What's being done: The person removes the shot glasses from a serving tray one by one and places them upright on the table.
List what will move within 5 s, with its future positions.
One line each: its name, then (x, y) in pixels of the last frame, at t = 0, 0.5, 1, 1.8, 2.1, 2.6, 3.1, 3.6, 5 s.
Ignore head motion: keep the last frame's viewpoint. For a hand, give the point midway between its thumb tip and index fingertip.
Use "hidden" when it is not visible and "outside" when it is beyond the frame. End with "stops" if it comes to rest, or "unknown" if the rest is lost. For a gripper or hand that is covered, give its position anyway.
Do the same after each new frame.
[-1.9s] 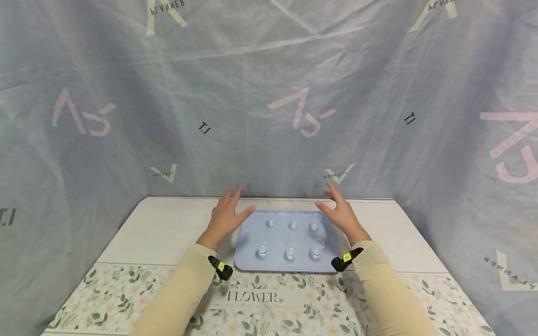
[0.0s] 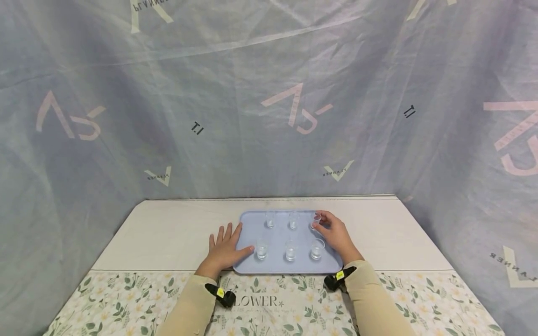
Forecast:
clear shot glass: (314, 223) (321, 221) (332, 217) (361, 213) (368, 215) (376, 214) stops
right hand: (315, 219) (321, 217) (333, 214) (362, 210) (370, 210) (378, 211) (382, 213) (383, 207) (341, 218)

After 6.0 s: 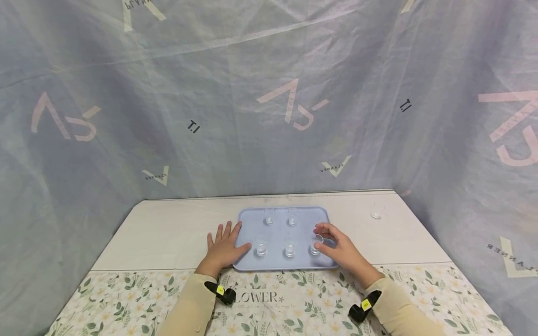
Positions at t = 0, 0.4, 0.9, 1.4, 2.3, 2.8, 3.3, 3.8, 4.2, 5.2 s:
clear shot glass: (316, 245) (316, 245) (316, 245) (319, 241) (328, 215) (336, 206) (346, 203) (346, 211) stops
right hand: (316, 235) (314, 241) (314, 243) (316, 238) (325, 211) (335, 203) (347, 199) (346, 205) (345, 209) (349, 208)

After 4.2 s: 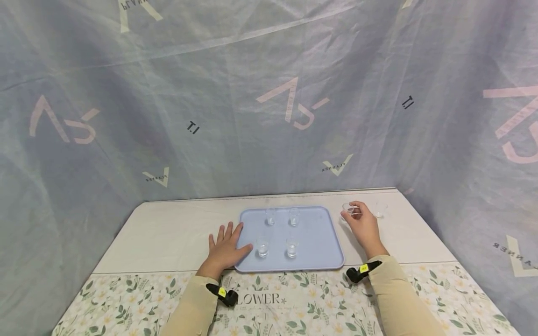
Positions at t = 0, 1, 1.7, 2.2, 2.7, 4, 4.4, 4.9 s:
right hand: (347, 209) (351, 208) (349, 196) (326, 192) (312, 198) (294, 215) stops

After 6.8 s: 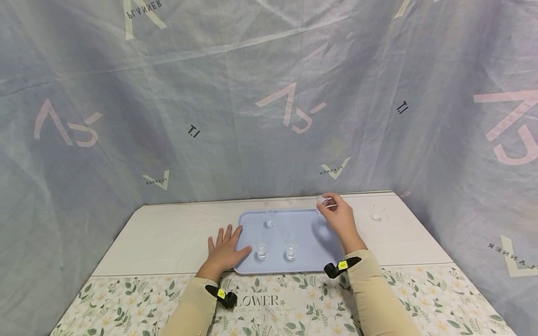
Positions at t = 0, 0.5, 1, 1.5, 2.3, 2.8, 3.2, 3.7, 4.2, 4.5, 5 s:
clear shot glass: (322, 204) (327, 201) (347, 203) (365, 205) (382, 211) (384, 218) (383, 222) stops
right hand: (322, 201) (328, 198) (348, 197) (367, 200) (385, 206) (388, 215) (386, 221) (385, 223) (385, 216) (384, 212) (381, 207)

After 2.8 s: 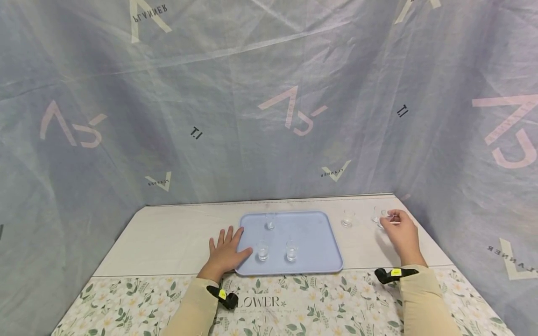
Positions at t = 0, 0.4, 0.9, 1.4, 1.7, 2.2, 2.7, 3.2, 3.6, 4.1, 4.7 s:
right hand: (388, 217) (386, 223) (385, 225) (385, 218) (384, 214) (381, 209) (376, 205) (364, 203) (337, 207) (305, 225) (291, 242)

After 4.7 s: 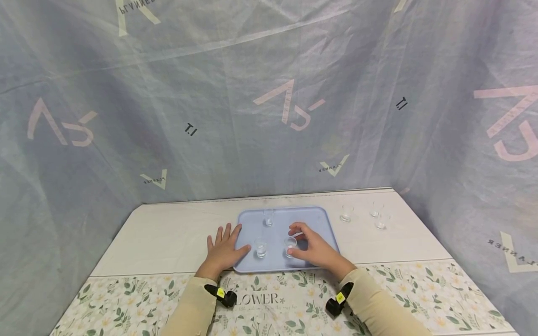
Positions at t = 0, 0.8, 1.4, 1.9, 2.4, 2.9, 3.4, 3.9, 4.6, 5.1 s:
clear shot glass: (290, 247) (291, 248) (306, 237) (331, 222) (344, 220) (349, 222) stops
right hand: (289, 239) (288, 249) (302, 236) (327, 220) (342, 217) (349, 218) (351, 219) (351, 219) (351, 216) (354, 211)

